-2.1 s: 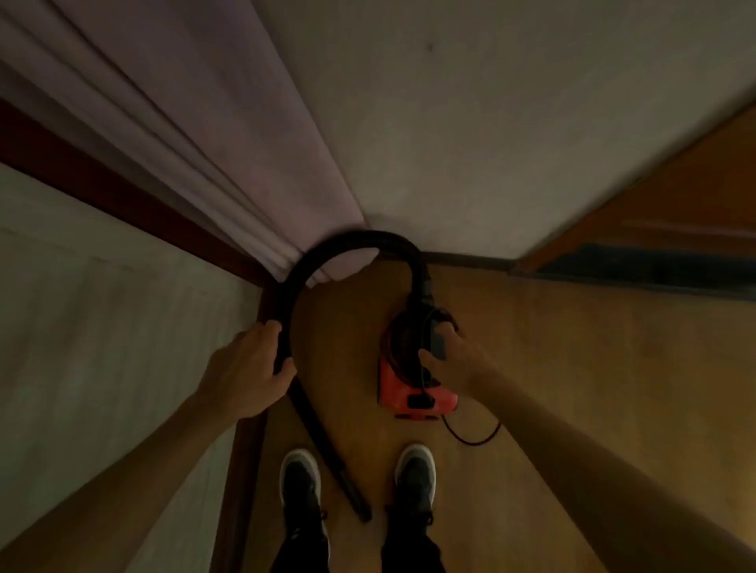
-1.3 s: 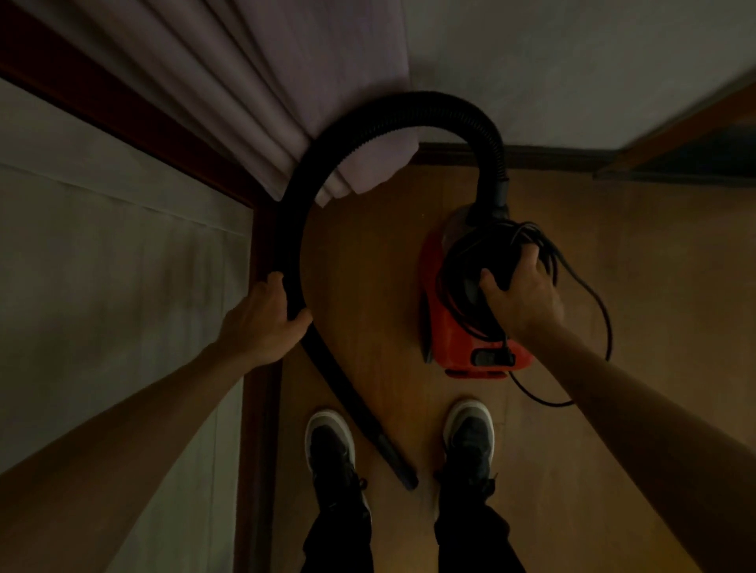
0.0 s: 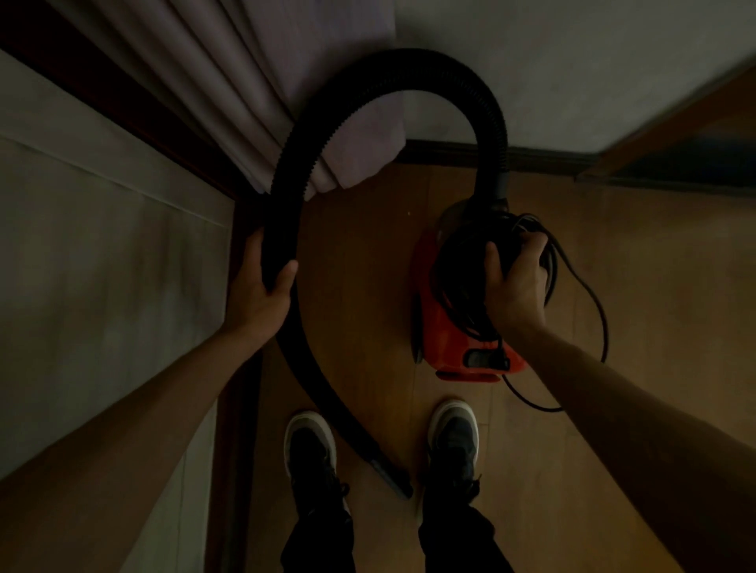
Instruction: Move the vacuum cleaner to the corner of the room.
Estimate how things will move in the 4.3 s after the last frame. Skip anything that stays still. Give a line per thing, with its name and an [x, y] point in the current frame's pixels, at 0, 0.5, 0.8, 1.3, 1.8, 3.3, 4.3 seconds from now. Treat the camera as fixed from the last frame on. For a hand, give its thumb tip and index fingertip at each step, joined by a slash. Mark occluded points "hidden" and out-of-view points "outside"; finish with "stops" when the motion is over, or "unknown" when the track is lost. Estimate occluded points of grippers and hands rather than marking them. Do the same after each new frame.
red canister vacuum cleaner: [470, 301] [609, 353] outside hidden hidden hidden hidden
black ribbed vacuum hose: [302, 148] [301, 57] outside hidden hidden hidden hidden
black power plug with cord: [500, 357] [665, 441] outside hidden hidden hidden hidden
left hand: [293, 256]/[267, 221] [298, 235]/[260, 168] [370, 67]/outside unknown
right hand: [493, 244]/[512, 238] [675, 216]/[701, 224] unknown

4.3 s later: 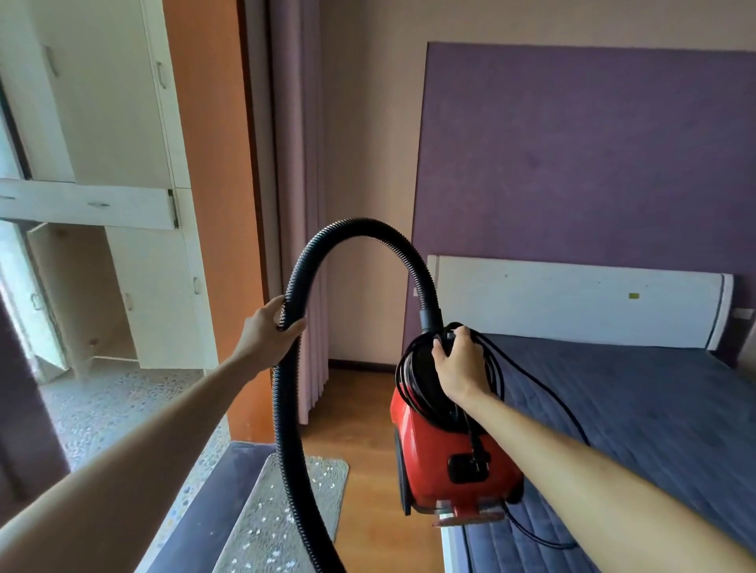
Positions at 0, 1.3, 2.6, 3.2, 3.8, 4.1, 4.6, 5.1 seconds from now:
red canister vacuum cleaner: [454, 432] [416, 312] [393, 279] [369, 283] [357, 305] [357, 330] [359, 365] [355, 392]
black ribbed vacuum hose: [297, 289] [336, 236] [338, 229] [322, 240] [317, 270] [313, 308] [310, 364] [310, 395]
black power plug with cord: [480, 461] [424, 311] [400, 272] [379, 270] [369, 284] [369, 307] [367, 343] [364, 371]
left hand: [304, 320]/[294, 296] [335, 257]/[329, 248] [338, 245]/[331, 240] [321, 254]/[309, 250] [326, 289]/[315, 286] [332, 321]/[322, 321] [334, 368]/[324, 371] [332, 397]/[323, 402]
right hand: [438, 340]/[448, 342] [407, 261]/[412, 263] [385, 244]/[388, 245] [359, 252]/[361, 253] [345, 281]/[347, 281] [344, 307]/[345, 307] [343, 345]/[344, 345] [341, 373]/[342, 371]

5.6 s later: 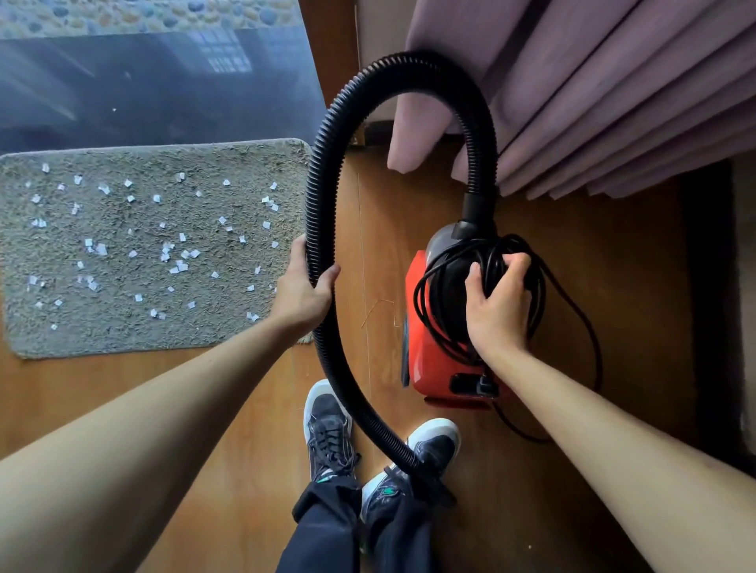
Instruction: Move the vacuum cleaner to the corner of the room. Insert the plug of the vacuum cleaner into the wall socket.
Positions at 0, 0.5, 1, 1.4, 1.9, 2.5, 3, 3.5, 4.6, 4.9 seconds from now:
red canister vacuum cleaner: [457, 324] [446, 306] [439, 298] [439, 300] [514, 338] stops
black ribbed vacuum hose: [324, 171] [315, 174] [321, 176] [315, 178] [315, 185] [380, 129] stops
black power plug with cord: [487, 385] [476, 369] [473, 363] [472, 362] [482, 366] stops
left hand: [335, 265]/[318, 241] [320, 261]/[307, 238] [324, 259]/[308, 240] [320, 259]/[304, 244] [336, 236]/[286, 193] [385, 93]/outside unknown
right hand: [478, 263]/[495, 264] [467, 261]/[483, 263] [465, 255]/[481, 259] [462, 256]/[479, 256] [470, 274]/[498, 254] [657, 45]/outside unknown

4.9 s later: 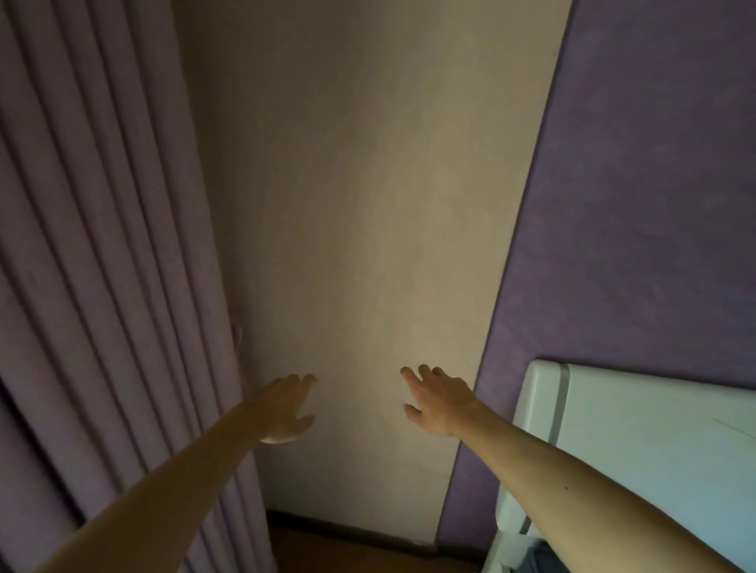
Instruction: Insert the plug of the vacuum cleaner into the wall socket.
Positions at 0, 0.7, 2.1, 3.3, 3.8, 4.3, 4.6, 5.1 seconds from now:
black power plug with cord: outside outside outside outside outside [389, 535] [399, 447] [414, 317]
left hand: [315, 410]/[310, 370] [338, 455]/[332, 419] outside outside outside outside [350, 514]/[350, 509] [377, 400]/[375, 397]
right hand: [404, 403]/[405, 368] [413, 474]/[411, 437] outside outside outside [375, 541]/[377, 548] [390, 454]/[391, 457] [407, 322]/[411, 324]

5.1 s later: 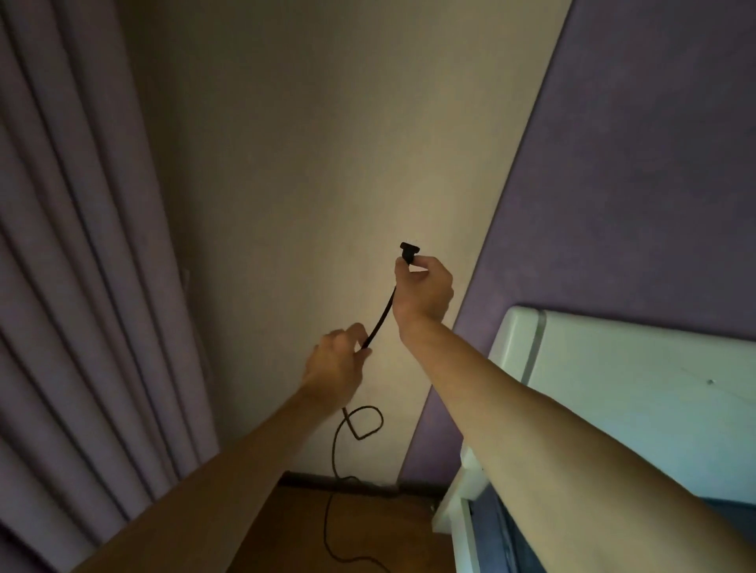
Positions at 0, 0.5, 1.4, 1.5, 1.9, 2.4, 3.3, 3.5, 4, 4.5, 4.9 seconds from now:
black power plug with cord: [409, 252] [448, 199] [480, 311] [479, 326] [469, 368] [462, 391] [463, 386] stops
left hand: [365, 345]/[361, 342] [431, 312]/[425, 311] [466, 384]/[468, 381] [466, 394]/[470, 391] [458, 426]/[461, 429] [453, 448]/[456, 447] [462, 445]/[463, 445] [463, 448]/[463, 446] [462, 448]/[464, 445] [463, 446]/[465, 443] [457, 444]/[461, 439]
right hand: [402, 256]/[406, 259] [442, 203]/[445, 207] [481, 314]/[479, 320] [478, 329]/[476, 334] [468, 371]/[469, 371] [462, 393]/[464, 395] [464, 397]/[467, 391] stops

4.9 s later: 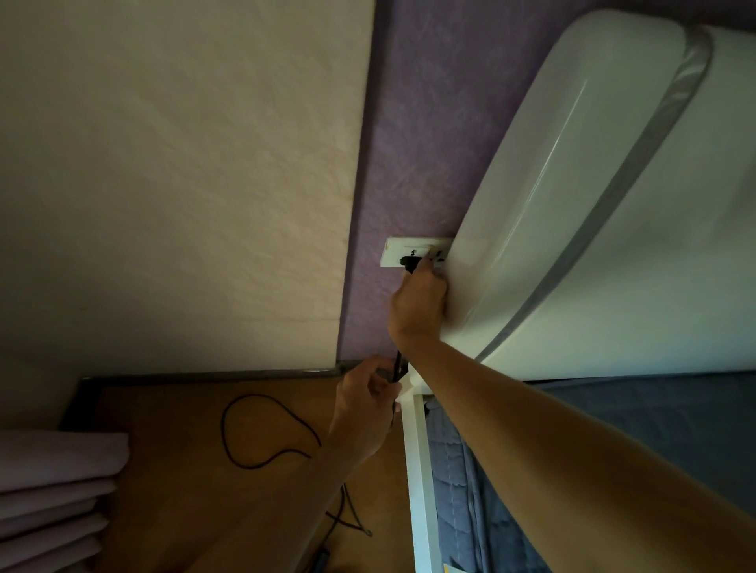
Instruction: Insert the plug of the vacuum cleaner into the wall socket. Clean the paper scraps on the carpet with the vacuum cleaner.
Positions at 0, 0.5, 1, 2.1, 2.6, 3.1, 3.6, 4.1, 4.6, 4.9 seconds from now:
black power plug with cord: [410, 262] [410, 264] [411, 260] [413, 294] [413, 294] [413, 294] [413, 294] hidden hidden hidden
left hand: [393, 382]/[401, 374] [396, 382]/[402, 375] [366, 343]/[358, 320] unknown
right hand: [414, 278]/[418, 266] [406, 276]/[423, 256] [391, 284]/[414, 253] unknown

